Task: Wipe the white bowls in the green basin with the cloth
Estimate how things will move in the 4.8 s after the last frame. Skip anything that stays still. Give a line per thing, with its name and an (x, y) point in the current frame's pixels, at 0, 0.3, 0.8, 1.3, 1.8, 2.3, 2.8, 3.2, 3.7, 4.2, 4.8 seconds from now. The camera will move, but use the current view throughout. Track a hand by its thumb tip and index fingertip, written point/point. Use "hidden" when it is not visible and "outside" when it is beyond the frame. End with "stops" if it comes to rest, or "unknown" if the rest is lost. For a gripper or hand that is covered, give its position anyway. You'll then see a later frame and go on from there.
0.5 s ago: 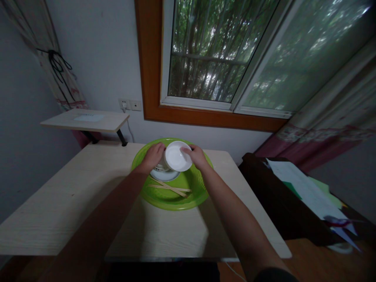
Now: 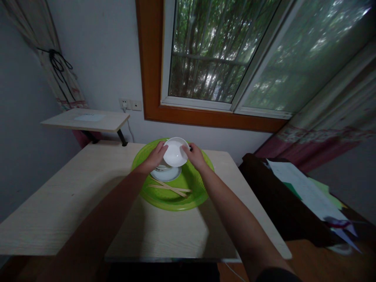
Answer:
white bowl with pink flowers: (175, 152) (169, 149) (171, 149) (172, 149) (171, 150) (173, 150) (171, 149) (173, 148) (173, 149) (171, 148) (168, 146)
grey-blue cloth: (190, 148) (188, 146) (167, 150) (172, 146) (167, 158) (169, 147) (169, 154) (166, 153) (168, 147) (171, 149) (165, 155)
left hand: (166, 145)/(169, 145) (161, 143)/(161, 143) (162, 143)/(163, 145) (164, 144)/(165, 147) (162, 143)/(163, 145) (163, 143)/(164, 147) (161, 142)/(162, 144) (161, 142)/(163, 146) (163, 143)/(165, 146) (162, 142)/(162, 143) (160, 141)/(158, 140)
right hand: (184, 146)/(185, 147) (190, 142)/(189, 141) (169, 162)/(164, 158) (166, 164)/(166, 149) (165, 169)/(165, 161) (163, 171)/(162, 151) (165, 165)/(169, 159) (165, 171)/(160, 154) (163, 169)/(161, 151) (164, 163)/(168, 148) (164, 164)/(162, 155)

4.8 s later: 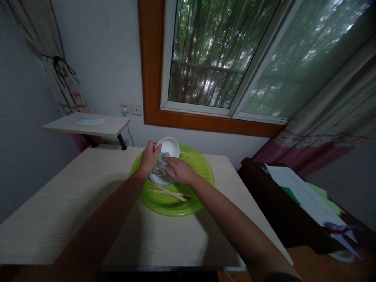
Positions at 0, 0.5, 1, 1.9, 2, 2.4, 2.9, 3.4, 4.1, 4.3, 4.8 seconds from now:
grey-blue cloth: (164, 159) (171, 151) (172, 157) (169, 151) (172, 149) (171, 155) (169, 160) (168, 157) (166, 157) (166, 157) (169, 151)
left hand: (160, 145)/(158, 145) (160, 146)/(158, 145) (162, 148)/(161, 148) (162, 148)/(163, 150) (163, 148)/(163, 150) (161, 147)/(162, 149) (162, 147)/(162, 150) stops
right hand: (164, 168)/(161, 160) (171, 161)/(169, 157) (170, 163)/(172, 163) (165, 173)/(162, 156) (167, 171)/(166, 153) (167, 170)/(169, 160) (166, 170)/(167, 166) (166, 172)/(160, 164) (165, 173)/(161, 162) (166, 173)/(162, 165) (163, 175)/(161, 158)

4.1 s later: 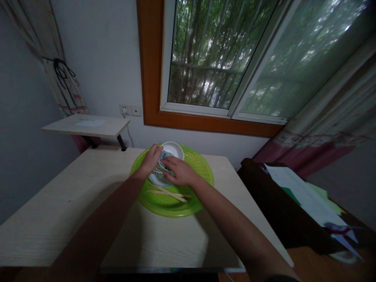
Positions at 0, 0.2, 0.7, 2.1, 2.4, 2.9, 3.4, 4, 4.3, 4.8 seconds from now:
white bowl with pink flowers: (172, 154) (171, 154) (172, 155) (172, 155) (171, 154) (169, 153) (169, 152) (163, 148) stops
grey-blue cloth: (165, 157) (165, 158) (168, 151) (172, 151) (171, 152) (166, 158) (164, 159) (177, 153) (185, 151) (184, 154)
left hand: (161, 148)/(162, 152) (161, 148)/(161, 152) (162, 149)/(163, 152) (163, 149)/(163, 152) (162, 148)/(162, 151) (159, 147)/(159, 148) (159, 147)/(159, 147) (154, 144)/(154, 144) stops
right hand: (165, 174)/(160, 163) (165, 174)/(161, 165) (162, 176)/(161, 159) (162, 175)/(165, 156) (163, 172)/(168, 155) (163, 174)/(165, 167) (163, 174)/(162, 164) (183, 154)/(182, 154) (193, 148)/(193, 150) (190, 151)/(190, 153)

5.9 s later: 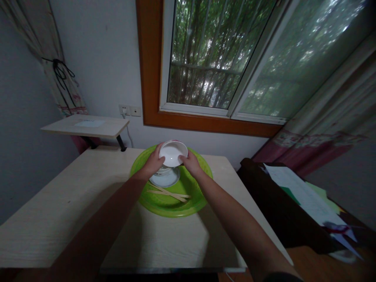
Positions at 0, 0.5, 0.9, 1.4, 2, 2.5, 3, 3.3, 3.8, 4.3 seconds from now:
right hand: (181, 157)/(180, 153) (185, 154)/(183, 153) (186, 150)/(183, 151) (185, 155)/(182, 154) (185, 155)/(182, 153) (182, 153)/(180, 154) (185, 155)/(182, 154) (185, 153)/(181, 153) (185, 157)/(181, 152) (183, 158)/(179, 152)

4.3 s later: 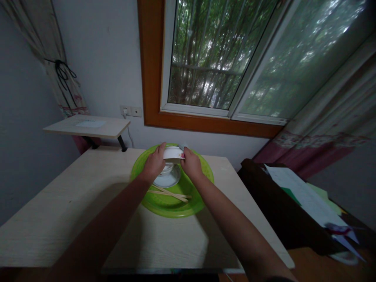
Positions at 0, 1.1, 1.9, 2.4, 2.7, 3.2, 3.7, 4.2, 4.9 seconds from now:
left hand: (161, 159)/(165, 144) (163, 156)/(167, 145) (167, 157)/(168, 145) (165, 158)/(168, 146) (165, 158)/(168, 147) (166, 158)/(169, 147) (171, 160)/(168, 146) (167, 161)/(171, 149) (168, 159)/(171, 147)

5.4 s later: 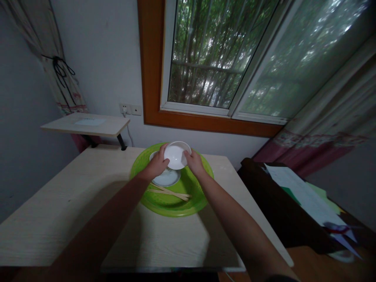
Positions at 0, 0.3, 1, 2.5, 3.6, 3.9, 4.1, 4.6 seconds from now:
white bowl with pink flowers: (177, 155) (176, 159) (177, 161) (178, 161) (174, 159) (171, 161) (172, 160) (174, 158)
grey-blue cloth: hidden hidden hidden hidden (188, 146) (171, 153) (170, 158) (170, 156)
left hand: (166, 160)/(168, 144) (165, 160)/(170, 146) (167, 161)/(172, 147) (168, 163)/(173, 149) (165, 152)/(168, 148) stops
right hand: (185, 151)/(183, 151) (184, 153)/(182, 155) (184, 152)/(183, 154) (184, 152)/(182, 152) (188, 149)/(187, 152) (175, 160)/(170, 158) (172, 163)/(167, 159) (167, 168)/(167, 167)

